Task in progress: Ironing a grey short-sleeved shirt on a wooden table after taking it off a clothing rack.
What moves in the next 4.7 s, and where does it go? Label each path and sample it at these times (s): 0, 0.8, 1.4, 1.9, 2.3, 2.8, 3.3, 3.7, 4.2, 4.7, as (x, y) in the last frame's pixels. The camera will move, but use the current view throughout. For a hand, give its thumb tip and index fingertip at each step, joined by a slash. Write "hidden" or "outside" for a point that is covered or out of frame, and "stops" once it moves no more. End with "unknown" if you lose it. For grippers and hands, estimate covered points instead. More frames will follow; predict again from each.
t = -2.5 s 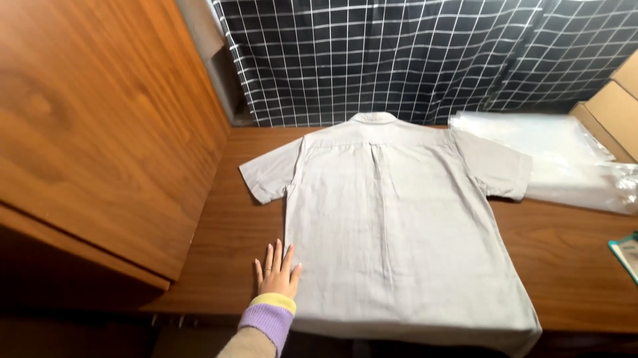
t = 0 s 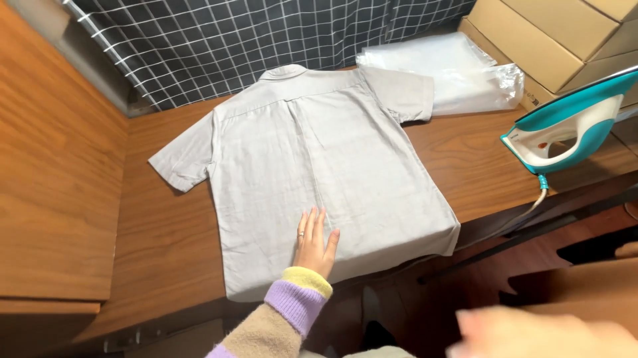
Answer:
teal and white clothes iron: (566, 131) (554, 146) (526, 175) (363, 178) (205, 182) (177, 176) (208, 148) (214, 148) (161, 182) (193, 173)
left hand: (336, 229)/(323, 207) (356, 192)/(349, 173) (348, 198)/(344, 177) (208, 203)/(203, 191) (174, 201)/(171, 190) (178, 192)/(164, 171) (180, 190)/(171, 174) (226, 140)/(223, 133) (159, 179)/(164, 171) (170, 155)/(195, 156)
right hand: (508, 339)/(464, 310) (536, 171)/(558, 169) (532, 177)/(533, 179) unknown

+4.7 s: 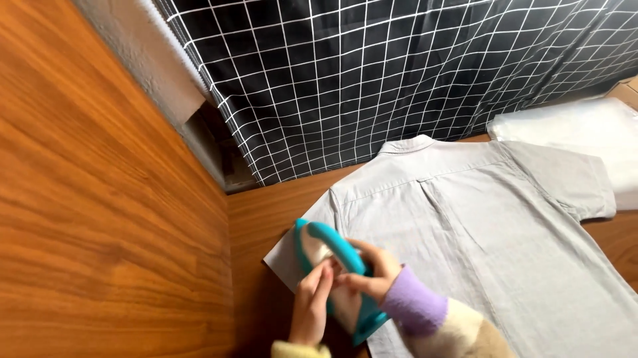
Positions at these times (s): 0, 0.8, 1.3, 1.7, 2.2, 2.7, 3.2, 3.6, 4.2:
teal and white clothes iron: (337, 276) (427, 205) (431, 210) (428, 210) (371, 231) (361, 227) (369, 296) (460, 286) (479, 290)
left hand: (328, 265)/(346, 259) (332, 233)/(320, 212) (380, 215)/(368, 198) (450, 210)/(439, 204) (372, 228)/(366, 223) (348, 289)/(340, 267) (342, 284)/(338, 263) (346, 286)/(343, 266) (466, 306)/(449, 276)
right hand: (340, 278)/(340, 241) (432, 204)/(440, 177) (483, 226)/(479, 227) (472, 234)/(467, 240) (470, 232)/(466, 239) (355, 222)/(363, 201) (371, 328)/(382, 292) (459, 283)/(462, 261) (511, 283)/(496, 274)

